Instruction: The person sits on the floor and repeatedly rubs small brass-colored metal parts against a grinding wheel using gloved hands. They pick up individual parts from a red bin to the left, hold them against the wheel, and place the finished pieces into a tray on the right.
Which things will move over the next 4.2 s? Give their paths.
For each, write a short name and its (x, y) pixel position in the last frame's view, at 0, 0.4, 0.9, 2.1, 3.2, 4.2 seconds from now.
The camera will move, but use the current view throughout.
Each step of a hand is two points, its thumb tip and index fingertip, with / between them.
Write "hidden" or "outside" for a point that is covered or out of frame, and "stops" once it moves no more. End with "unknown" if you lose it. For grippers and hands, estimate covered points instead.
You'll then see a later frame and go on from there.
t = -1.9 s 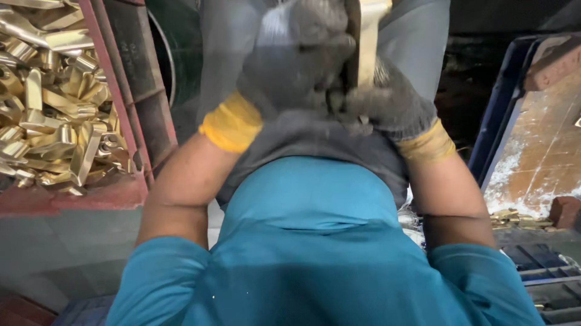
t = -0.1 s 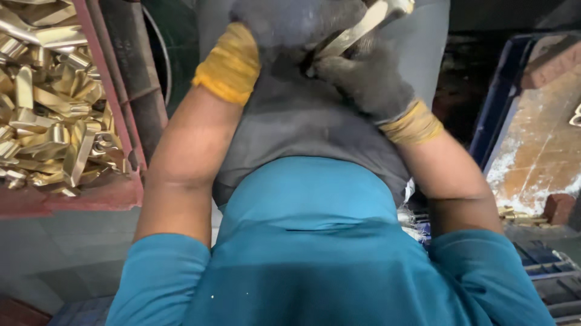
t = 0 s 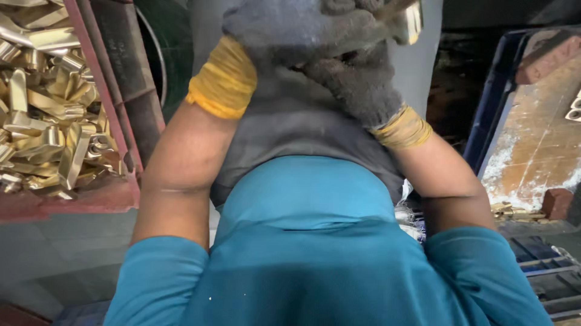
brass lever handle: (392, 14) (400, 37) (414, 37) (399, 98) outside hidden
left hand: (332, 34)/(363, 12) (358, 54)/(390, 36) (365, 63)/(379, 34) (381, 68)/(374, 43) outside outside
right hand: (314, 72)/(317, 49) (318, 78)/(315, 51) (328, 77)/(321, 50) (377, 92)/(381, 69) (318, 6)/outside (567, 2)/outside

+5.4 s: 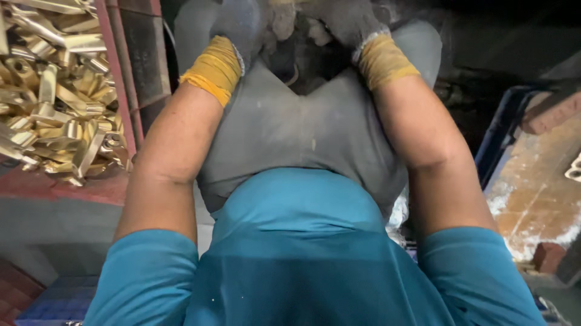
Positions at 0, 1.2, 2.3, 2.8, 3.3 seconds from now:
left hand: (265, 32)/(263, 31) (272, 34)/(270, 30) (275, 38)/(270, 26) (283, 39)/(274, 20) (267, 56)/(254, 24)

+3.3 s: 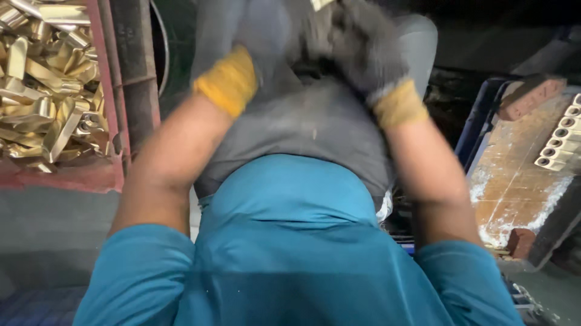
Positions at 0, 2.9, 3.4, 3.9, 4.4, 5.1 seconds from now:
brass lever handle: (320, 4) outside outside outside outside outside
left hand: (298, 37)/(284, 2) (338, 19)/(326, 11) (334, 23)/(323, 17) (334, 21)/(323, 16) (334, 20)/(323, 15) (336, 24)/(325, 20)
right hand: (345, 23)/(331, 13) outside outside outside outside outside

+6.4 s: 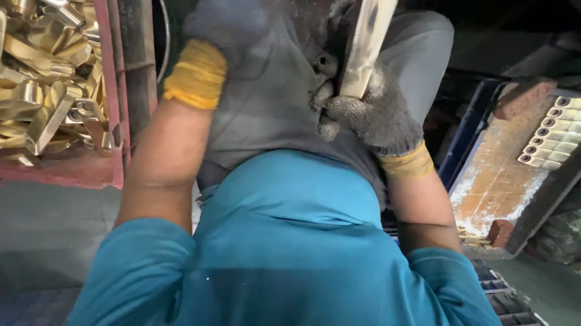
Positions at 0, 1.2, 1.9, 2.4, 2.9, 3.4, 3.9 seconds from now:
brass lever handle: (369, 41) outside outside outside outside (329, 8) (337, 4)
left hand: (276, 4)/(269, 4) outside/(327, 4) outside (332, 12)/(332, 6) (328, 9)/(323, 3) (312, 14)/(306, 6) (320, 15)/(315, 3)
right hand: (328, 104)/(320, 70) (318, 23)/(320, 23) (319, 35)/(327, 17) (321, 30)/(323, 10) (324, 12)/outside (302, 44)/(312, 20) (322, 23)/(317, 15)

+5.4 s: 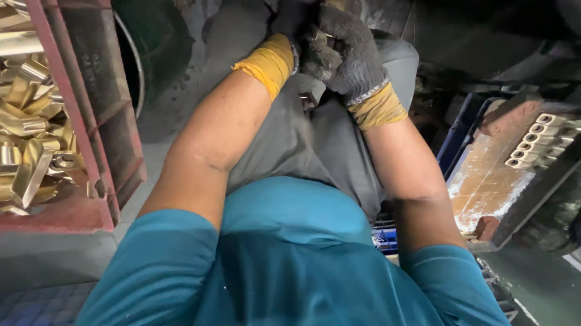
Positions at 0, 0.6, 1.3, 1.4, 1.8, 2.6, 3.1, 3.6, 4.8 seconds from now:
brass lever handle: (343, 7) (327, 14) (311, 37) (311, 36) (315, 36) (335, 20) (339, 13) (338, 5) (340, 9)
left hand: (328, 27)/(320, 21) (312, 26)/(304, 22) (306, 14)/(311, 27) (306, 12)/(312, 26) (303, 6)/(315, 21) (317, 4)/(333, 19) (322, 8)/(336, 21) outside/(332, 13) (324, 4)/(338, 14)
right hand: (298, 66)/(312, 41) (306, 47)/(310, 32) (294, 75)/(293, 61) (294, 74)/(293, 60) (294, 72)/(294, 57) (323, 39)/(322, 58) (332, 27)/(332, 41) (330, 27)/(332, 36) (316, 50)/(320, 35)

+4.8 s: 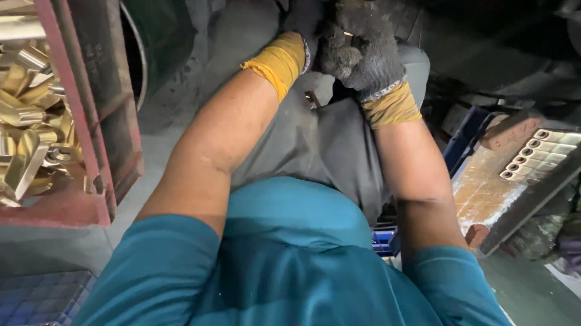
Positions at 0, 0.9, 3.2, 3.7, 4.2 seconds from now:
brass lever handle: (352, 7) (404, 123) hidden hidden hidden
reddish-brown polishing compound bar: (512, 130) (512, 130) (512, 130) (465, 96) (415, 60)
left hand: (334, 1)/(348, 12) (325, 22)/(315, 17) (352, 41)/(337, 23) (348, 41)/(347, 26) (377, 26)/(373, 26)
right hand: (326, 48)/(332, 33) (358, 189)/(359, 149) unknown

